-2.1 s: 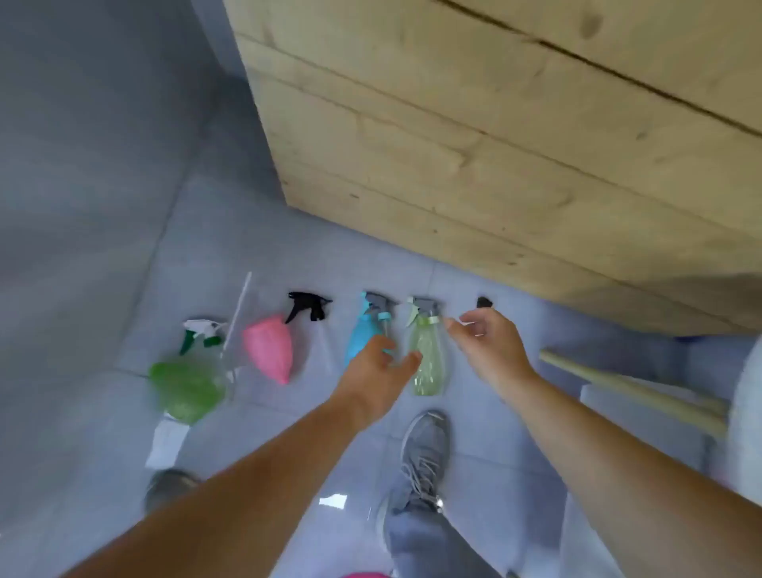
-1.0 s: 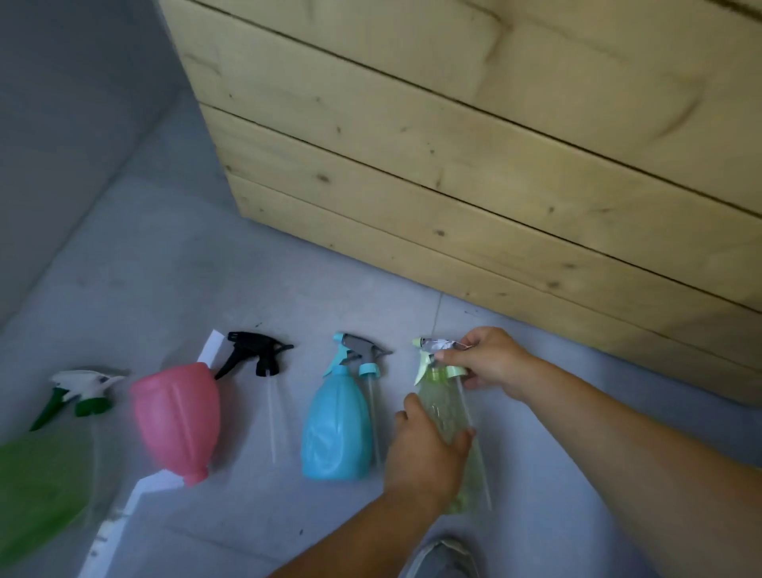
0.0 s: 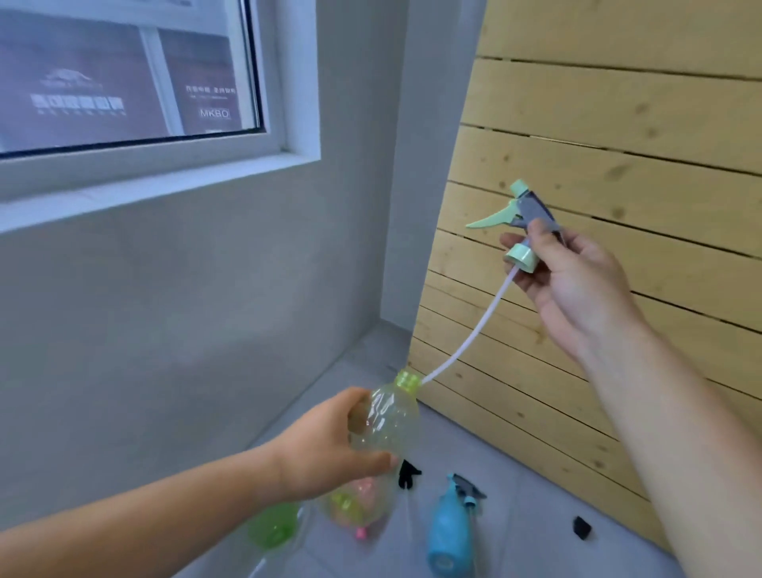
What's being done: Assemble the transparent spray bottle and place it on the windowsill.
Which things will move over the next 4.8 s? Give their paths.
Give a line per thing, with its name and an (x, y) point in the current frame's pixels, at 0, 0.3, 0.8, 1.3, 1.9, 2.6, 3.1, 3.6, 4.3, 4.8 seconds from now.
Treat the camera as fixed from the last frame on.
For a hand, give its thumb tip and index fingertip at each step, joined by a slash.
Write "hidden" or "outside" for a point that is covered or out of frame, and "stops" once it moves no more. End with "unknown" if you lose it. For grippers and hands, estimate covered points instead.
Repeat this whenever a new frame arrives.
transparent yellowish bottle: (376, 447) (355, 449) (382, 434) (378, 439) (374, 436) (370, 430) (376, 432) (378, 423) (382, 428) (375, 411)
grey and pale green spray head: (527, 214) (517, 208) (421, 300) (415, 306) (414, 307) (415, 308) (417, 306) (418, 300) (400, 286) (396, 282)
left hand: (400, 462)/(380, 418) (375, 474)/(356, 420) (402, 438)/(401, 396) (399, 429)/(405, 392) (403, 424)/(407, 383) (399, 426)/(402, 381) (401, 424)/(404, 383) (399, 420)/(396, 375) (396, 384)/(405, 398) (399, 373)/(376, 388)
right hand: (536, 221)/(529, 225) (527, 215)/(517, 222) (421, 317)/(425, 303) (412, 337)/(403, 317) (404, 335)/(401, 318) (411, 345)/(403, 324) (403, 338)/(402, 322) (403, 324)/(404, 314) (410, 320)/(392, 309) (397, 316)/(395, 310)

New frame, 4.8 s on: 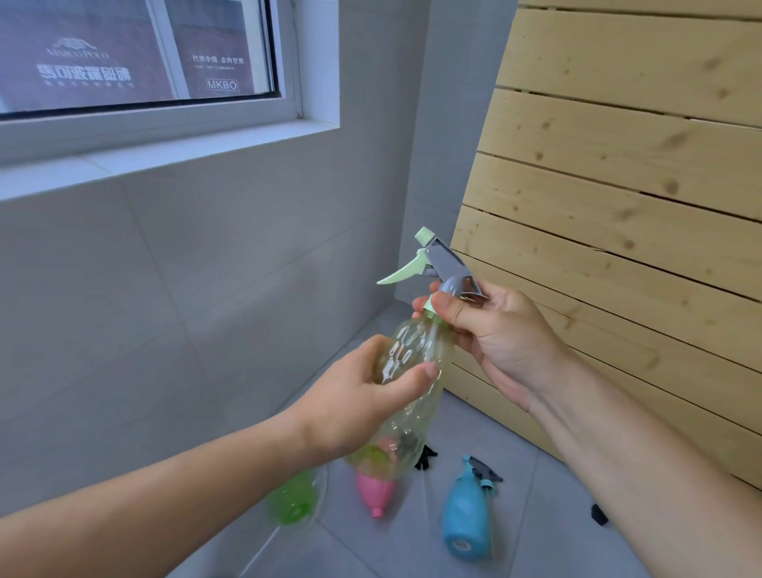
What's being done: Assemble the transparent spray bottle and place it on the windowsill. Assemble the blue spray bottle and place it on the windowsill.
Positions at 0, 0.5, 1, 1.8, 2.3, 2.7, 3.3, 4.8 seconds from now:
transparent yellowish bottle: (402, 399) (363, 316) (309, 86) (280, 80) (279, 79) (275, 85) stops
grey and pale green spray head: (441, 262) (356, 183) outside outside outside outside stops
blue bottle: (467, 516) (467, 516) (467, 516) (467, 516) (467, 516) (467, 516) (467, 516) (453, 457)
grey and blue spray head: (482, 470) (482, 470) (482, 470) (482, 470) (482, 470) (482, 470) (482, 470) (490, 403)
left hand: (436, 362)/(407, 376) (354, 291)/(365, 298) (299, 57)/(290, 62) (273, 71)/(255, 62) (271, 75)/(240, 63) (289, 79)/(263, 76) (456, 392)/(437, 389) (470, 462)/(445, 437)
right hand: (432, 299)/(430, 293) (379, 308)/(375, 289) (314, 78)/(318, 53) (283, 79)/(290, 71) (281, 88)/(303, 74) (329, 120)/(339, 120) (490, 410)/(499, 416) (489, 410)/(496, 410)

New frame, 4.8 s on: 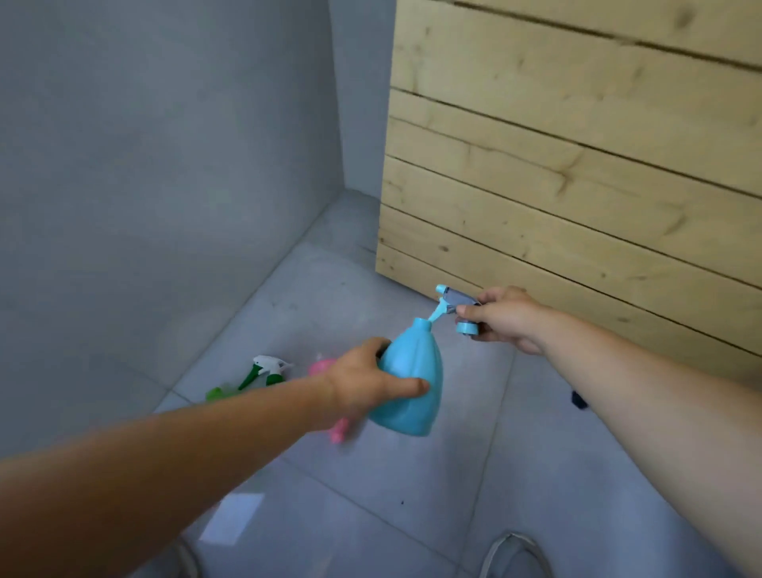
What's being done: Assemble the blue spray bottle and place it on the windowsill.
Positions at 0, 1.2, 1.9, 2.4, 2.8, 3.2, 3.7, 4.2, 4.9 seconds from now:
blue bottle: (408, 381) (248, 425) (263, 401) (298, 410) (313, 405) (332, 402) (309, 414) (297, 390) (311, 382)
grey and blue spray head: (458, 304) (320, 137) (323, 151) (317, 179) (325, 165) (315, 163) (300, 162) (292, 124) (276, 110)
left hand: (430, 387)/(401, 354) (264, 473)/(286, 316) (307, 450)/(286, 325) (364, 447)/(314, 352) (318, 414)/(344, 349) (332, 415)/(338, 352) (345, 391)/(348, 318) (326, 364)/(323, 315) (307, 365)/(333, 318)
right hand: (457, 313)/(466, 311) (318, 209)/(309, 191) (313, 243)/(319, 212) (309, 250)/(319, 230) (324, 227)/(327, 215) (334, 215)/(331, 208) (336, 213)/(323, 192) (326, 195)/(317, 175) (317, 182)/(309, 163)

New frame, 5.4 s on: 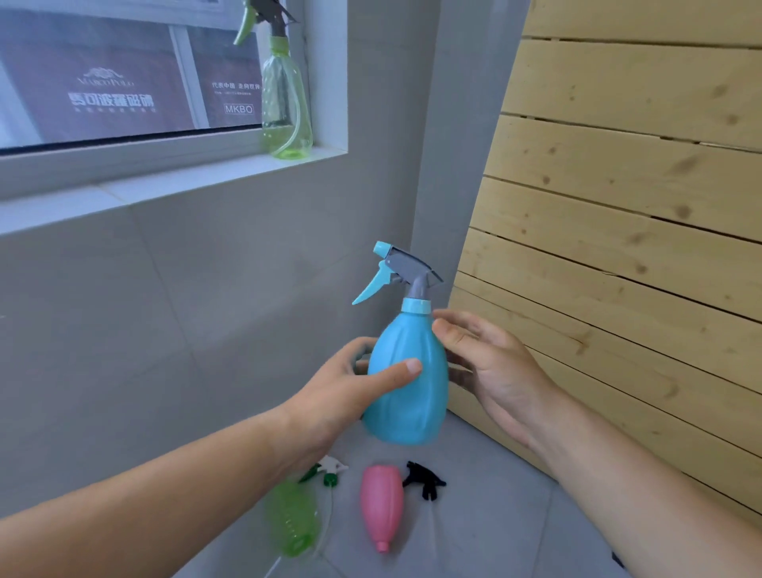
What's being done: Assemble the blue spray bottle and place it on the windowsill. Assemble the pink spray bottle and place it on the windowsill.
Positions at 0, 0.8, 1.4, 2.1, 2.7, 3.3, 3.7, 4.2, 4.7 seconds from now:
blue bottle: (407, 380) (242, 104) (227, 126) stops
grey and blue spray head: (405, 268) outside (184, 15) (180, 15) (187, 19) stops
pink bottle: (382, 505) (382, 505) (382, 505) (382, 505) (382, 505) (382, 505) (381, 509) (397, 485) (412, 407)
black spray head: (424, 479) (424, 479) (424, 479) (424, 479) (424, 479) (424, 479) (420, 475) (433, 463) (463, 367)
left hand: (418, 369)/(403, 353) (232, 80)/(223, 69) (221, 107)/(197, 96) (214, 98)/(169, 90) (350, 311)/(343, 315) (406, 477)/(366, 451) (401, 476)/(366, 463) (398, 462)/(389, 458) (411, 407)/(390, 402)
right hand: (433, 325)/(428, 318) (256, 60)/(256, 49) (236, 93)/(228, 79) (246, 95)/(251, 76) (390, 324)/(388, 322) (425, 472)/(436, 467) (414, 483)/(432, 478) (432, 479)/(435, 476) (456, 379)/(460, 379)

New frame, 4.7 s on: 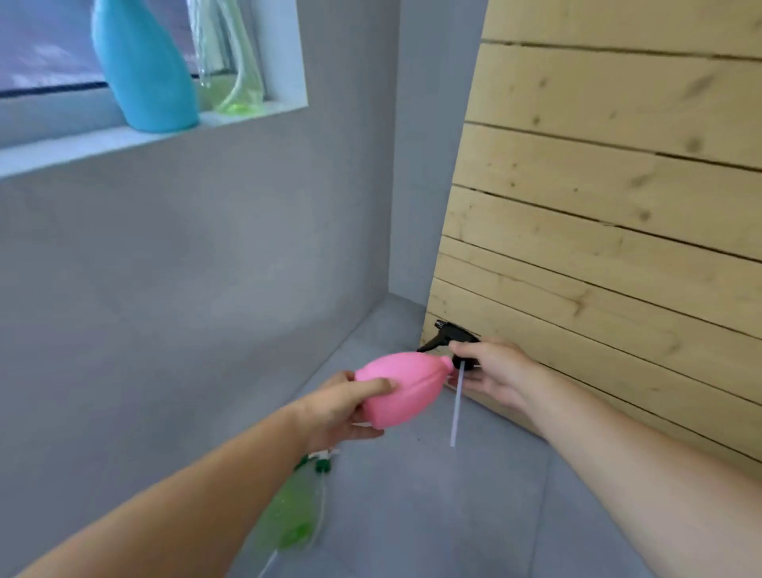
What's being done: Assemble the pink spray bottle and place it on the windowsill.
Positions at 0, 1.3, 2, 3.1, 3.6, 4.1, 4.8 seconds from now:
pink bottle: (401, 387) (376, 453) (371, 435) (397, 413) (406, 416) (403, 406) (404, 400)
black spray head: (455, 338) (517, 199) (400, 287) (409, 283) (403, 279) (404, 271) (405, 265)
left hand: (399, 389)/(378, 383) (393, 469)/(392, 400) (388, 438)/(390, 380) (397, 423)/(404, 372) (428, 422)/(401, 379) (427, 401)/(403, 371) (421, 396)/(406, 374)
right hand: (448, 352)/(452, 352) (506, 217)/(506, 217) (401, 320)/(393, 307) (405, 310)/(404, 310) (407, 306)/(405, 305) (410, 295)/(409, 292) (415, 281)/(414, 288)

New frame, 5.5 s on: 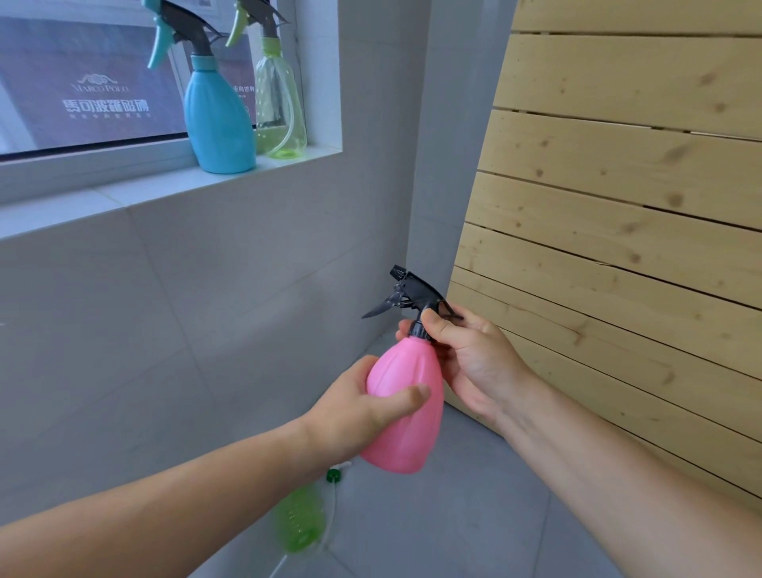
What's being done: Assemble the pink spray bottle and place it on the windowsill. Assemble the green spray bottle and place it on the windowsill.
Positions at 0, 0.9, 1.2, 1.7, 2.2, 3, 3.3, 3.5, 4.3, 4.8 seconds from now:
pink bottle: (402, 406) (245, 213) (143, 131) (124, 141) stops
black spray head: (414, 293) (217, 74) outside (69, 20) (65, 20) (98, 66) hidden hidden hidden hidden
green ribbed bottle: (299, 518) (299, 518) (299, 518) (299, 518) (299, 518) (299, 518) (299, 518) (299, 518) (297, 506) (330, 432)
white and green spray head: (336, 472) (336, 472) (336, 472) (336, 472) (336, 472) (336, 472) (336, 472) (336, 472) (330, 470) (392, 353)
left hand: (425, 389)/(409, 369) (222, 192)/(226, 187) (123, 119)/(119, 109) (108, 131)/(88, 109) (109, 128)/(63, 96) (275, 351)/(259, 360) (297, 467)/(274, 471) (307, 485)/(291, 496) (308, 491)/(291, 490) (344, 425)/(330, 405)
right hand: (418, 314)/(416, 312) (259, 189)/(254, 153) (150, 101)/(150, 65) (117, 113)/(127, 85) (119, 127)/(141, 85) (311, 360)/(313, 360) (329, 444)/(335, 444) (328, 458)/(342, 450) (315, 472)/(327, 468) (382, 365)/(389, 364)

